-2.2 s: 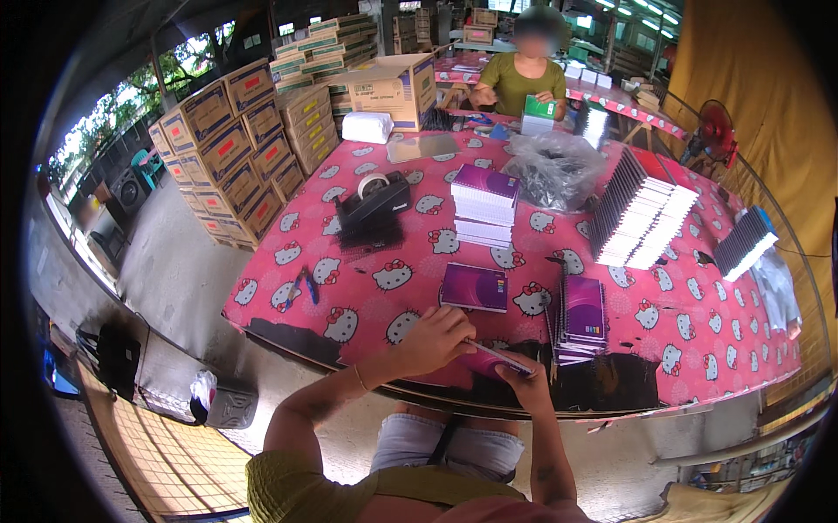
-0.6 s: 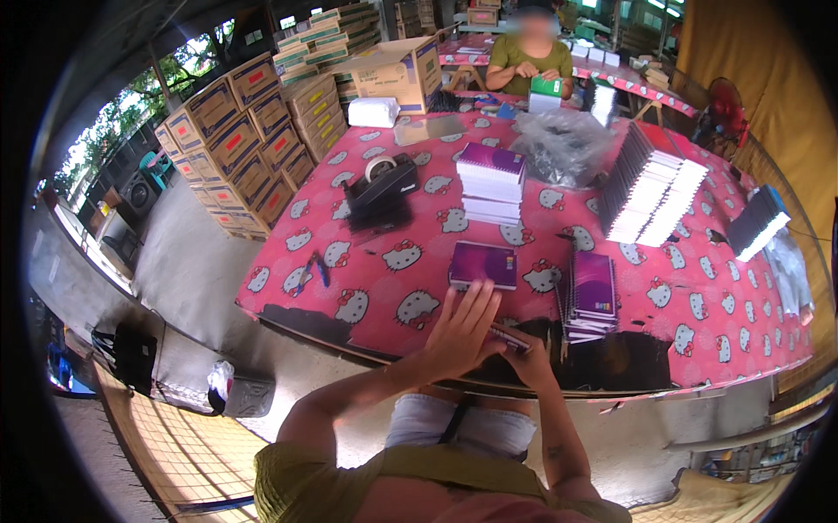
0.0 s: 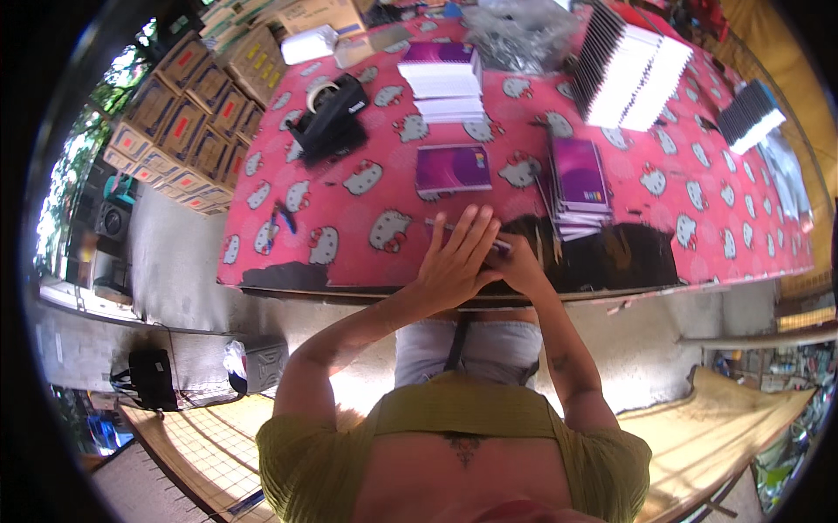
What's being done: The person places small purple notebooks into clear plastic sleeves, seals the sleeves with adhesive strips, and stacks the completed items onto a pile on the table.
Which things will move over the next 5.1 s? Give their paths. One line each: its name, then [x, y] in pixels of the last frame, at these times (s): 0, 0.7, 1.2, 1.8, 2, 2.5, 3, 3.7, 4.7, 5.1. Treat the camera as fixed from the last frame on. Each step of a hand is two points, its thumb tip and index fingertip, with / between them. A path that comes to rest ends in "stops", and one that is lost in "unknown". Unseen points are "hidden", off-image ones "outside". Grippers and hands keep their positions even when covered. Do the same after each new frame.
purple notebook: [477, 242] [491, 253] [496, 257] [593, 173] [584, 172] stops
purple notebook: [453, 167] [453, 167] [453, 167] [453, 167] [453, 167] [454, 166] [475, 174] [484, 236] stops
black spiral binding coil: [469, 234] [494, 244] [498, 246] hidden hidden hidden hidden hidden hidden hidden
left hand: [498, 278]/[491, 223] [493, 245]/[491, 234] [486, 252]/[488, 238] [474, 187]/[474, 167] [456, 190]/[458, 171] [454, 186]/[456, 172] [463, 187]/[465, 178] [360, 159]/[358, 145] [442, 232]/[447, 215] [450, 229]/[450, 216]
right hand: [481, 256]/[476, 237] [495, 254]/[493, 236] [513, 245]/[521, 242] [601, 191]/[625, 165] [598, 179]/[616, 152] [513, 228]/[517, 203] [506, 231]/[520, 196] [491, 248]/[489, 233] stops

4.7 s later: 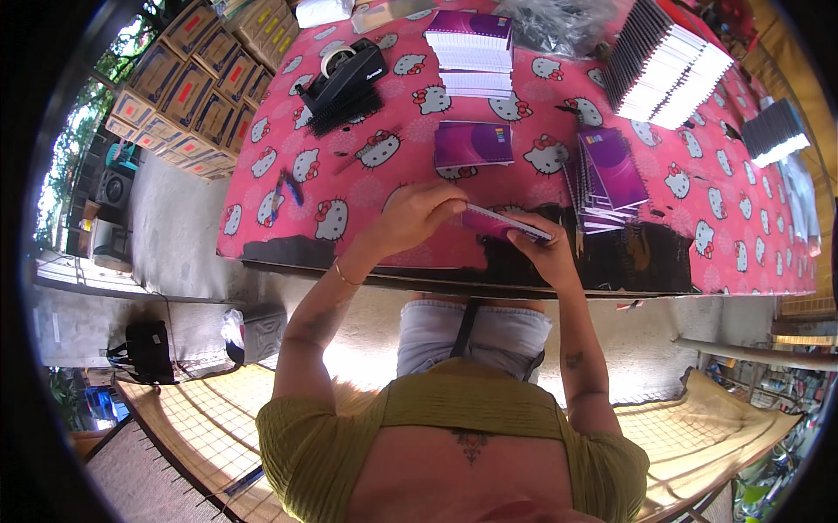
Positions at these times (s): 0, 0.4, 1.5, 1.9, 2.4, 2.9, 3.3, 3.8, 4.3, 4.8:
purple notebook: [503, 225] [503, 226] [520, 230] [521, 231] [516, 227] [515, 236] [519, 233] [511, 226] stops
black spiral binding coil: [443, 196] [448, 194] [482, 199] [495, 212] [498, 207] [514, 230] stops
left hand: [460, 213]/[466, 196] [469, 211]/[470, 196] [486, 224]/[487, 179] [512, 254]/[494, 188] [519, 286]/[514, 225] [508, 242]/[516, 211] [525, 272]/[516, 209] [527, 257]/[516, 192] [508, 253]/[520, 209] [523, 255]/[521, 209]

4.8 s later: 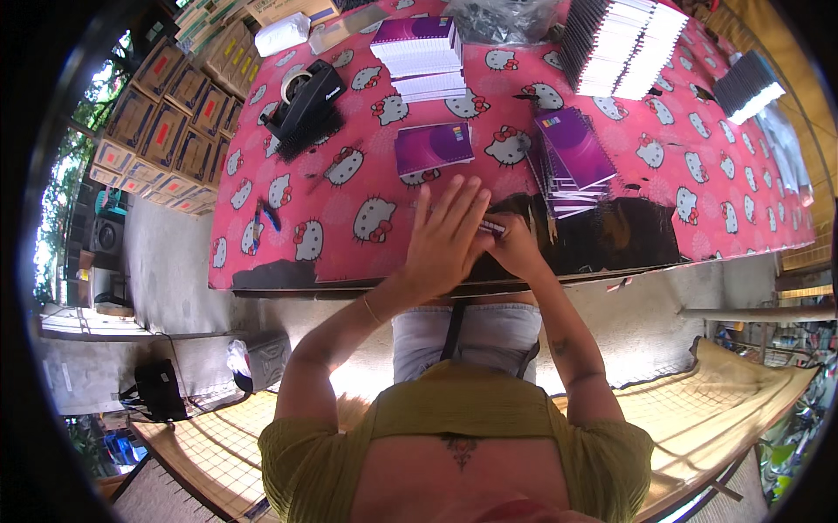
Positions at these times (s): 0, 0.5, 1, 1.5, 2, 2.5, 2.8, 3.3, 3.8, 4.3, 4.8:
purple notebook: [479, 226] [484, 230] [487, 235] [485, 242] [573, 129] [578, 136] stops
purple notebook: [433, 146] [433, 146] [433, 146] [433, 146] [430, 142] [473, 215] [472, 212] [473, 214] stops
black spiral binding coil: hidden hidden hidden hidden hidden hidden [328, 169] [398, 198] [425, 205] [435, 205] [445, 185]
left hand: [494, 250]/[485, 204] [490, 232]/[491, 216] [484, 234]/[481, 219] [481, 238]/[481, 221] [428, 170]/[432, 150] [454, 214]/[441, 180] [352, 154]/[345, 148] [418, 207]/[419, 192] [435, 215]/[433, 201] [434, 209]/[434, 197] [458, 234]/[436, 183]
right hand: [471, 236]/[474, 227] [473, 239]/[475, 217] [504, 230]/[502, 225] [506, 228]/[512, 224] [567, 176]/[575, 141] [484, 221]/[496, 207] [482, 223]/[483, 205] [484, 224]/[476, 206] stops

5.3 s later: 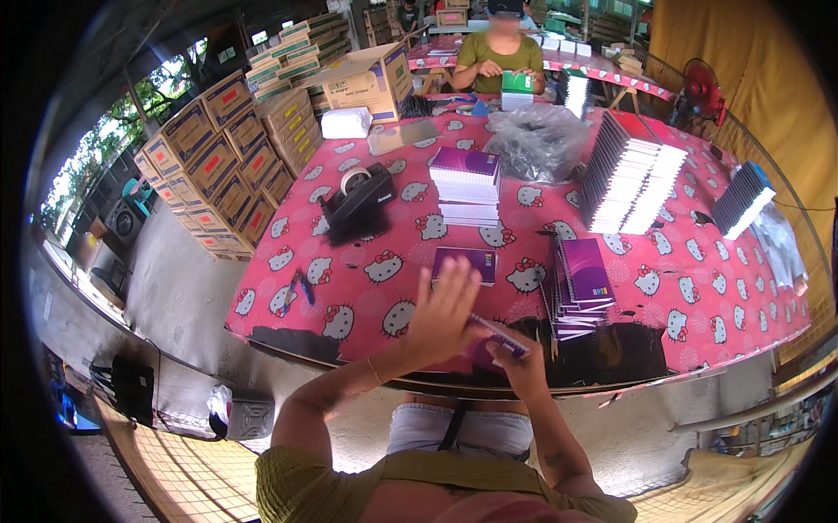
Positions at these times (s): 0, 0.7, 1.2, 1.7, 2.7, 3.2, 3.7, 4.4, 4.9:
purple notebook: [495, 341] [493, 339] [476, 332] [496, 340] [497, 351] [572, 281] stops
purple notebook: [466, 264] [466, 264] [466, 264] [466, 264] [466, 264] [466, 264] [478, 294] [492, 329] [491, 327]
black spiral binding coil: [479, 320] [484, 330] [475, 325] [499, 335] [495, 342] hidden hidden hidden hidden
left hand: [485, 335]/[467, 279] [499, 368]/[493, 314] [498, 382]/[492, 334] [495, 336]/[497, 325] [492, 348]/[493, 332] [484, 267]/[489, 247] [466, 299]/[472, 289] [374, 238]/[369, 236] [376, 240]/[370, 235]
right hand: [491, 346]/[489, 327] [491, 344]/[489, 328] [486, 342]/[483, 324] [499, 344]/[499, 329] [510, 346]/[512, 340] [590, 281]/[606, 254] [501, 325]/[524, 275] [495, 337]/[498, 325] [496, 336]/[495, 323]

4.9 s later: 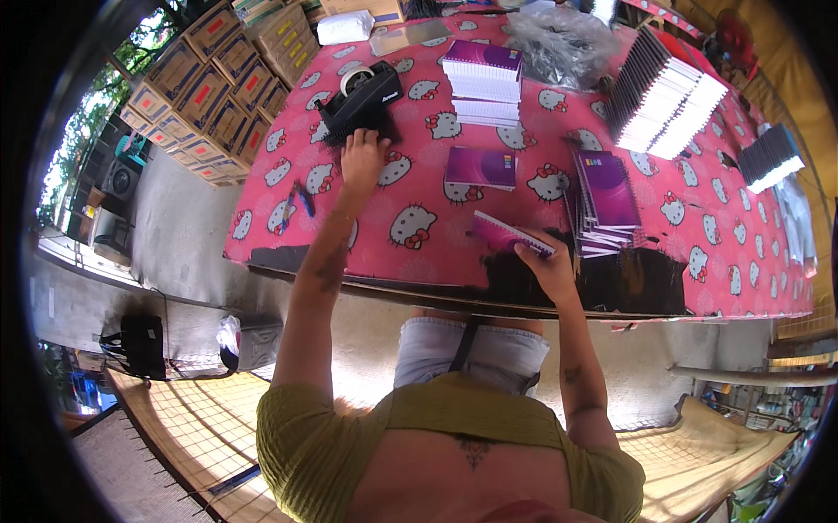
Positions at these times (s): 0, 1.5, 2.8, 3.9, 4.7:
black spiral binding coil: [365, 141] [463, 212] [499, 219] [504, 234] [498, 234]
left hand: [383, 140]/[377, 135] [466, 220]/[468, 206] [507, 244]/[491, 184] [513, 265]/[499, 204] [526, 283]/[522, 226]
right hand: [517, 247]/[516, 231] [517, 249]/[512, 231] [518, 245]/[516, 221] [502, 253]/[497, 234] [505, 253]/[503, 233]

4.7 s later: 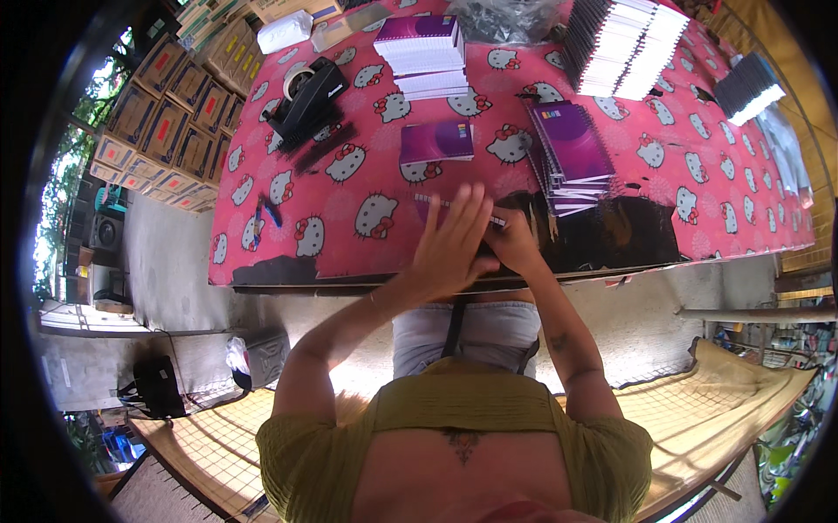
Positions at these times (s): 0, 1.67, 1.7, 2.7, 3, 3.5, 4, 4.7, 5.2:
purple notebook: [461, 214] [558, 161] [565, 149] [567, 134] stops
purple notebook: [436, 141] [436, 141] [436, 141] [480, 213] [476, 212] [476, 210] [472, 215] [477, 224] [493, 223]
black spiral binding coil: hidden hidden hidden hidden [325, 138] [379, 185] [407, 197] [449, 206] [473, 200]
left hand: [500, 254]/[484, 196] [471, 147]/[468, 124] [457, 132]/[453, 113] [343, 144]/[340, 134] [342, 141]/[340, 127] [400, 186]/[400, 167] [418, 206]/[417, 188] [457, 218]/[447, 173] [481, 245]/[456, 188]
right hand: [475, 227]/[469, 206] [564, 200]/[564, 159] [574, 181]/[577, 143] [493, 218]/[502, 197] [487, 219]/[490, 205] [487, 219]/[484, 203] [486, 221]/[483, 207] [490, 229]/[487, 215] [496, 222]/[498, 204]

